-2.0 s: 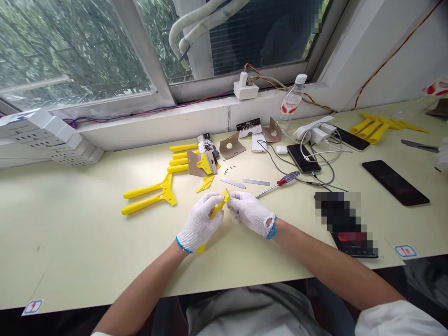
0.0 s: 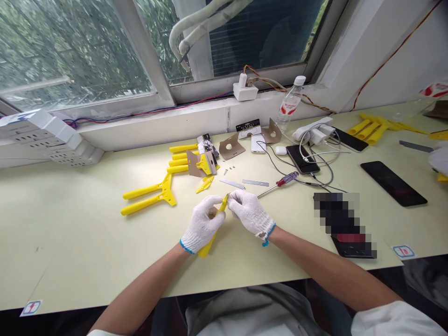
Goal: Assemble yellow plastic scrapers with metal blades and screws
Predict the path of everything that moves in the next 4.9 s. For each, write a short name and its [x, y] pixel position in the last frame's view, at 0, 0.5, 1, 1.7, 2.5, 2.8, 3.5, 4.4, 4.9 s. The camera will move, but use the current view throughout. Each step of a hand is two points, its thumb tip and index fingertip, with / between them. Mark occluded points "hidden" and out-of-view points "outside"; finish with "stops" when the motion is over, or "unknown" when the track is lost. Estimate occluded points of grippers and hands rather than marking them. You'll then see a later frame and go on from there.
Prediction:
yellow plastic scraper with metal blade: [214, 224] [213, 215] [212, 216] [212, 228] [214, 227] [214, 227] [214, 224] [214, 223] [209, 220]
left hand: [223, 214]/[225, 203] [218, 212]/[227, 203] [219, 212]/[226, 201] [222, 215]/[226, 206] [223, 216]/[226, 205] [223, 216]/[226, 205] [225, 214]/[225, 201] [223, 213]/[226, 200] [220, 205]/[217, 198]
right hand: [228, 199]/[233, 208] [227, 202]/[230, 205] [225, 200]/[229, 205] [230, 200]/[232, 203] [232, 200]/[231, 204] [233, 201]/[231, 205] [228, 199]/[236, 209] [226, 201]/[232, 205] [250, 194]/[241, 191]

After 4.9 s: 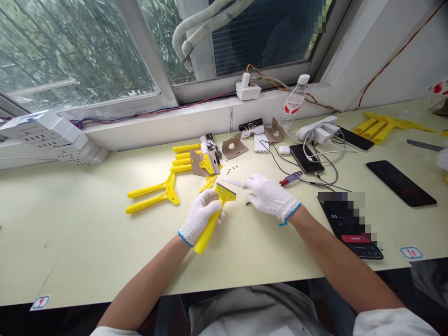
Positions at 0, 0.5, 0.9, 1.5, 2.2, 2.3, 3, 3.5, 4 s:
screwdriver with red and clear handle: [279, 185] [273, 192] [266, 198] stops

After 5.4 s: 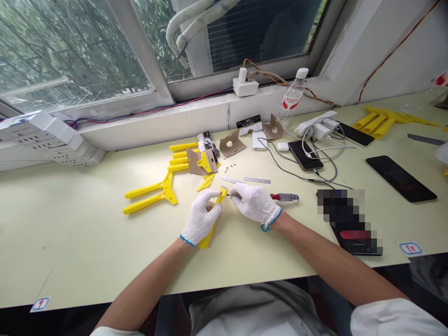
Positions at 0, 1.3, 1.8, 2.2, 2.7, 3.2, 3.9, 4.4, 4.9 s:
right hand: [235, 195]/[233, 196] [232, 197]/[231, 197] [233, 196]/[231, 195] [232, 196]/[232, 196] [233, 196]/[231, 197] [233, 196]/[231, 197] [241, 193]/[241, 205] [240, 195]/[243, 206] [242, 192]/[240, 203]

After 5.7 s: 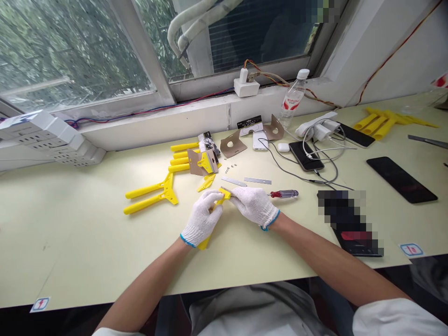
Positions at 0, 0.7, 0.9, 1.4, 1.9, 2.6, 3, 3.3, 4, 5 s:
right hand: [244, 193]/[245, 205] [234, 194]/[232, 200] [232, 196]/[229, 191] [231, 198]/[230, 194] [231, 198]/[230, 195] [230, 198]/[232, 196] [230, 198]/[232, 196] [230, 198]/[231, 195] [229, 199]/[231, 196] [231, 198]/[234, 200]

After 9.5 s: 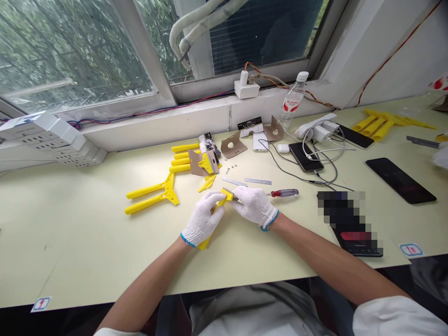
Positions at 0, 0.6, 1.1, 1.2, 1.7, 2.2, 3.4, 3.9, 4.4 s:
right hand: [231, 199]/[230, 194] [231, 198]/[231, 197] [238, 195]/[240, 206] [238, 196]/[242, 207] [235, 198]/[242, 208] [235, 198]/[234, 199] stops

